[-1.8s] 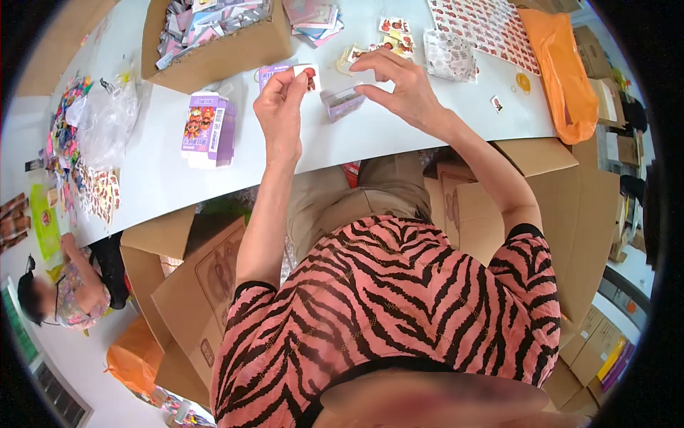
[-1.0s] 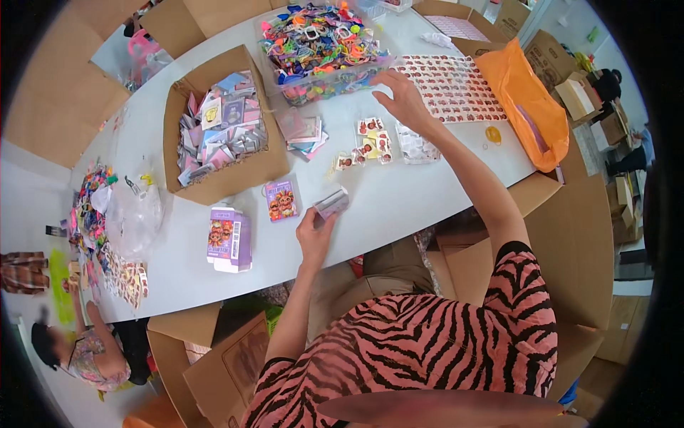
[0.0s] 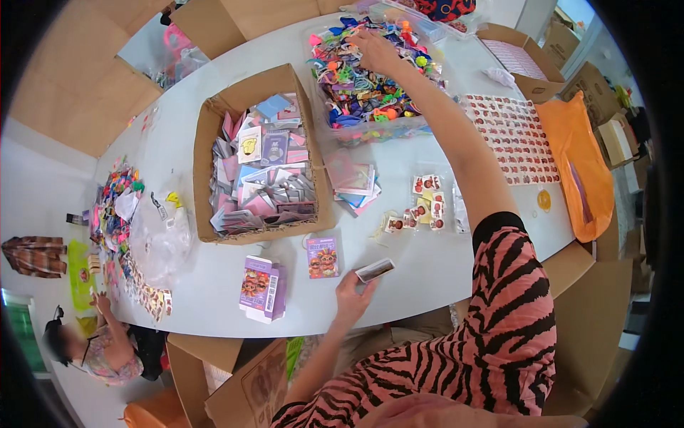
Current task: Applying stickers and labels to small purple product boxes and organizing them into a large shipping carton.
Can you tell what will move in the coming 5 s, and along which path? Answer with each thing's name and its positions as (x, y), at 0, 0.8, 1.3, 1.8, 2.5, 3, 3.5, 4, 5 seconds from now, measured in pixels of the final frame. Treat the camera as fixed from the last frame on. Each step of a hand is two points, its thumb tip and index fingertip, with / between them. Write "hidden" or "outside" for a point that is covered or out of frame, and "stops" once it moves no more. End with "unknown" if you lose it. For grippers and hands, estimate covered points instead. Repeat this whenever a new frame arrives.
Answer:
purple product box: (374, 270) (376, 261) (378, 251) (379, 250) (381, 251) (380, 250) (382, 251) (379, 250) (378, 259)
white and peach plastic keychain: (354, 45) (408, 67) (413, 236) (398, 249) (380, 258) (380, 256) (383, 247) (374, 264) hidden
left hand: (374, 280)/(366, 270) (373, 275)/(365, 265) (372, 267)/(364, 257) stops
right hand: (362, 55)/(347, 38) (395, 67)/(390, 60) (402, 237)/(397, 230) (393, 251)/(387, 244) (387, 250)/(373, 243) (389, 248)/(378, 243) (393, 246)/(388, 237) (386, 257)/(370, 253) (396, 262)/(386, 250)

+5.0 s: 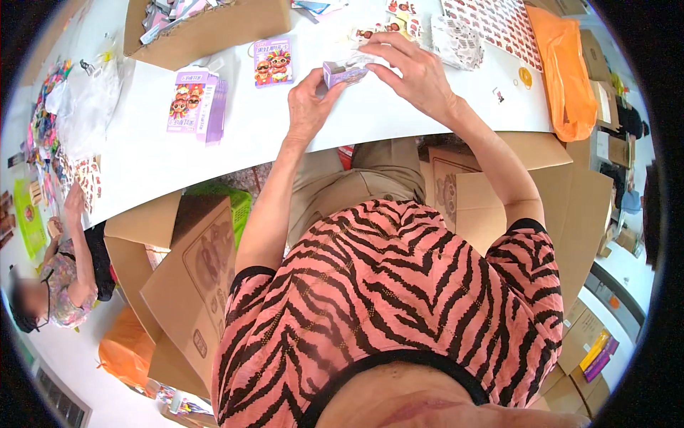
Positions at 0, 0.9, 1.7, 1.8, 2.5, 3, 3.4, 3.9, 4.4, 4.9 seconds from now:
purple product box: (345, 73) (355, 88) (378, 171) (380, 187) (382, 196) (385, 200) stops
left hand: (342, 86)/(331, 75) (347, 97)/(342, 85) (368, 178)/(352, 139) (365, 188)/(355, 160) (367, 195)/(361, 176) (370, 194)/(372, 176) (370, 197)/(375, 182) (376, 181)/(374, 171) (379, 171)/(376, 169) (379, 174)/(376, 172)
right hand: (373, 68)/(362, 48) (381, 83)/(379, 54) (397, 162)/(386, 138) (397, 176)/(386, 158) (399, 189)/(388, 146) (401, 194)/(391, 175) (402, 197)/(391, 181) (404, 182)/(390, 170) (404, 176)/(395, 172) (407, 178)/(400, 173)

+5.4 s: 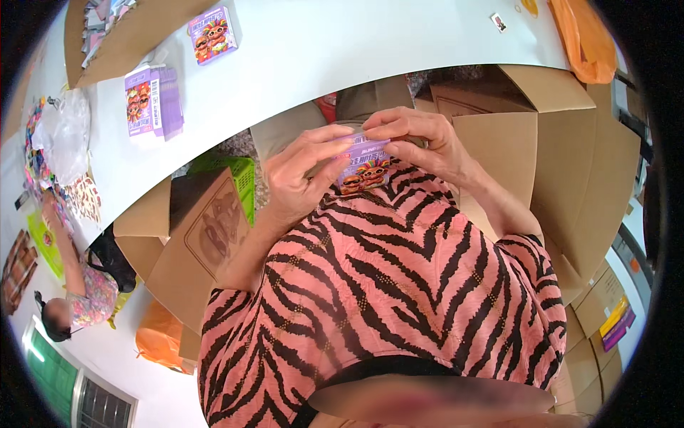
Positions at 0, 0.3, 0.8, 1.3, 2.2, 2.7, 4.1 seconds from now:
purple product box: (363, 165) (353, 145) (225, 47) (211, 21) (178, 38) stops
purple product box: (144, 104) (144, 104) (144, 104) (144, 104) (149, 89) (154, 75) (285, 86)
left hand: (346, 156)/(346, 141) (347, 152)/(332, 113) (268, 58)/(195, 40) (239, 32)/(183, 19) (173, 84)/(122, 91) (185, 75)/(130, 70) (320, 80)/(293, 43)
right hand: (386, 150)/(370, 135) (378, 134)/(363, 116) (300, 49)/(288, 30) (338, 56)/(326, 44) (340, 57)/(326, 49) (336, 53)/(322, 42) (313, 63)/(285, 9)

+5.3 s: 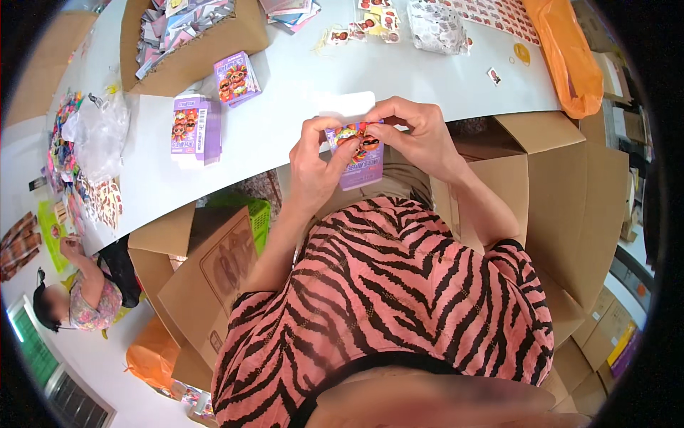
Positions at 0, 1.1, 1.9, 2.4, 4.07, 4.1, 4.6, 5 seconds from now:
purple product box: (357, 152) (357, 147) (355, 151) (359, 153) (335, 81) (336, 80) (342, 80) (343, 79)
left hand: (357, 144)/(335, 120) (372, 156)/(367, 132) (372, 159)/(367, 135) (375, 159)/(370, 139) (329, 96)/(322, 86) (330, 96)/(322, 86) (338, 94)/(326, 83) (338, 96)/(326, 86)
right hand: (369, 129)/(365, 122) (375, 124)/(355, 120) (369, 126)/(359, 122) (373, 135)/(354, 126) (359, 32)/(347, 26) (352, 26)/(341, 20) outside (295, 5)/outside

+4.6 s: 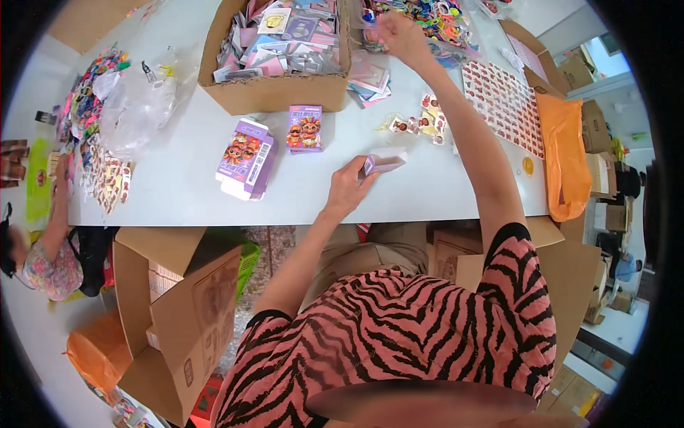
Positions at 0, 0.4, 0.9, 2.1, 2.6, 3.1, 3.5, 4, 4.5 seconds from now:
purple product box: (383, 164) (385, 164) (382, 163) (376, 160) (374, 154) (375, 155) (374, 158) (369, 159) (375, 161)
silvery card packet: hidden (363, 70) (358, 69) (402, 132) (398, 96) (401, 128) (389, 154) (381, 159) hidden
right hand: (373, 34)/(372, 25) (358, 79)/(352, 48) (356, 85)/(346, 52) (424, 127)/(418, 118) (419, 95)/(416, 87) (429, 123)/(423, 113) (406, 149)/(400, 143) (393, 156)/(385, 150) (438, 119)/(434, 108)

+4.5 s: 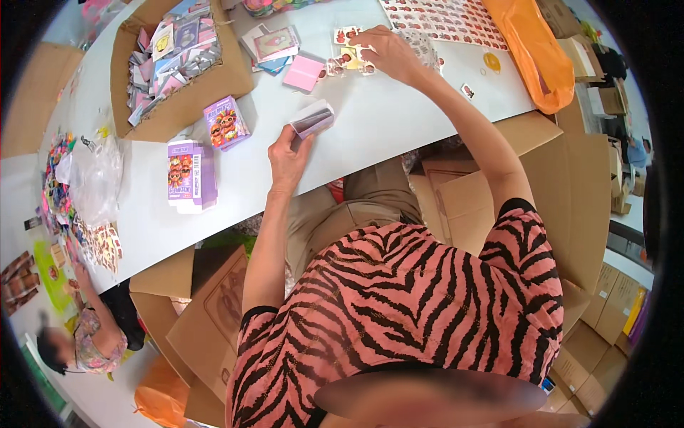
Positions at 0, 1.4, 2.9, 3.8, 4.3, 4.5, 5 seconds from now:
purple product box: (312, 120) (312, 121) (312, 119) (320, 122) (323, 126) stops
small white-backed sticker: hidden hidden (407, 32) (325, 88) hidden hidden hidden
right hand: (361, 49)/(351, 40) (359, 62)/(355, 51) (407, 35)/(408, 36) (328, 91)/(319, 80) outside outside outside

